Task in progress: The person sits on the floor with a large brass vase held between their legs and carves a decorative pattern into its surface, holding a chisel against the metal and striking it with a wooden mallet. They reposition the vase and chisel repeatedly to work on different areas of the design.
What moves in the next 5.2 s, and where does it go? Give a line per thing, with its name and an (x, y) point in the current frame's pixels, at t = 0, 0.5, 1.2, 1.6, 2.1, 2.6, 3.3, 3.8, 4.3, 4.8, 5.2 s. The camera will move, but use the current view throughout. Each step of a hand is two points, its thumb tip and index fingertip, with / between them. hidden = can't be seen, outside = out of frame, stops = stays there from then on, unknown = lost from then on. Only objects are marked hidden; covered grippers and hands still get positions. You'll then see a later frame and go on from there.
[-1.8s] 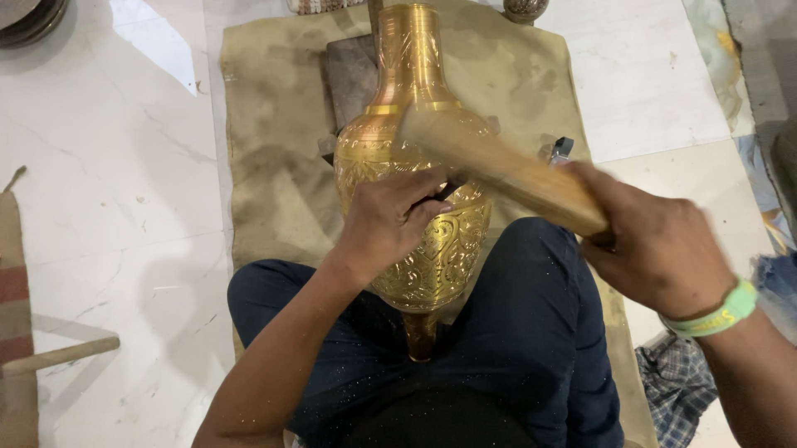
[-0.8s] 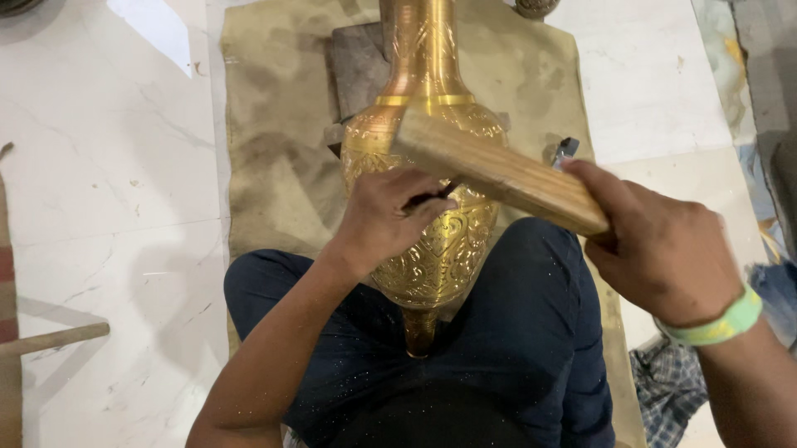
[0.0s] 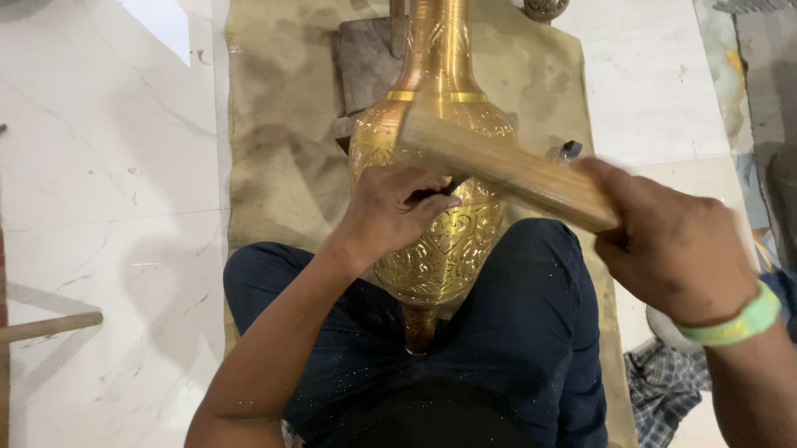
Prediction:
wooden mallet stick: (536, 179) (549, 149) (524, 169) (528, 164) (510, 146) (494, 148) (513, 172) (475, 126) (505, 155) (470, 124) (469, 124)
small metal chisel: (448, 187) (455, 179) (445, 183) (440, 181) (435, 177) (424, 179) (415, 189) (411, 177) (415, 182) (422, 176) (416, 175)
left hand: (457, 202)/(454, 167) (455, 203)/(454, 161) (454, 198)/(448, 163) (446, 200)/(438, 164) (441, 197)/(438, 180) (434, 199)/(423, 174) (428, 199)/(418, 177) (428, 196)/(414, 172) (428, 197)/(412, 177) (429, 198)/(418, 170) (428, 197)/(417, 171)
right hand: (604, 234)/(586, 165) (583, 221)/(600, 137) (602, 211)/(580, 147) (614, 213)/(586, 140) (575, 221)/(569, 134) (573, 206)/(551, 120) (594, 192)/(567, 136) (551, 199)/(528, 109) (590, 181)/(552, 120) (548, 201)/(526, 107) (553, 194)/(525, 108)

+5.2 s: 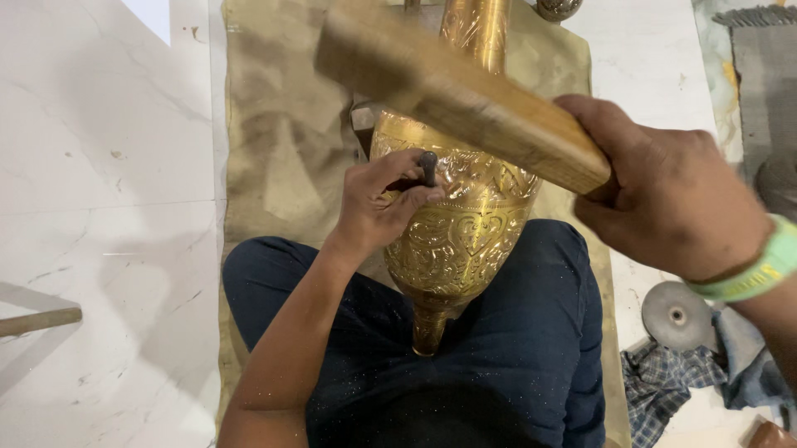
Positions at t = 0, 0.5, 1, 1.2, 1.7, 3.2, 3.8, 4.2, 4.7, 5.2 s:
wooden mallet stick: (492, 121) (493, 142) (491, 154) (481, 145) (439, 137) (477, 141) (474, 133) (483, 135) (398, 101) (492, 133)
small metal chisel: (428, 171) (413, 176) (405, 180) (405, 178) (390, 178) (379, 177) (368, 171) stops
left hand: (440, 194)/(429, 167) (428, 193)/(415, 167) (420, 189)/(407, 172) (418, 192)/(412, 173) (406, 190)/(398, 169) (392, 189)/(381, 175) (386, 187)/(371, 165) (382, 186)/(368, 161) stops
right hand: (573, 195)/(552, 106) (578, 172)/(544, 105) (580, 183)/(549, 133) (570, 165)/(538, 123) (520, 159)/(469, 87) (541, 151)/(506, 116) (529, 150)/(494, 96) (547, 154)/(508, 110) (500, 140)/(455, 57) (534, 149)/(492, 107)

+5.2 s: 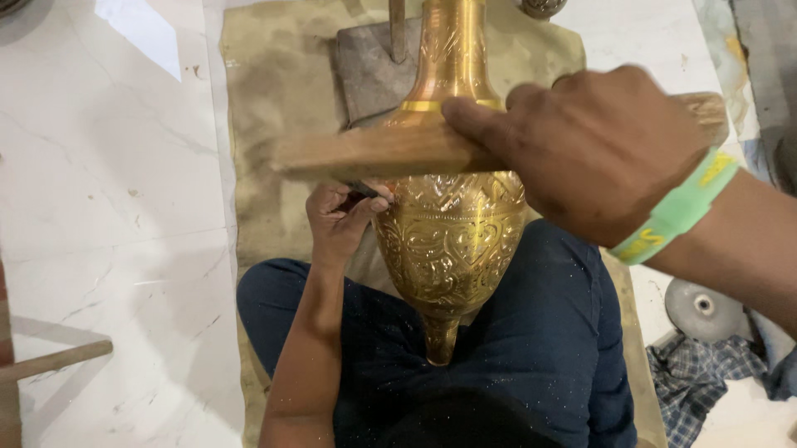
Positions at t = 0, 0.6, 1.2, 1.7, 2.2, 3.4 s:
engraved brass vase: (447, 185) (447, 185) (447, 185) (447, 187) (434, 186) (429, 187)
wooden mallet stick: (486, 139) (493, 139) (494, 107) (554, 195) (520, 197) (548, 184)
small metal chisel: (367, 190) (359, 187) (314, 184) (324, 201) (333, 217) (474, 186)
left hand: (379, 198)/(365, 179) (376, 200)/(358, 176) (333, 186)/(313, 173) (392, 180)/(413, 170) (341, 225)/(340, 211) (474, 204)/(473, 179)
right hand: (529, 151)/(483, 113) (533, 154)/(487, 121) (541, 171)/(541, 94) (494, 258)/(523, 218) (496, 220)/(494, 198) (601, 244)/(600, 185)

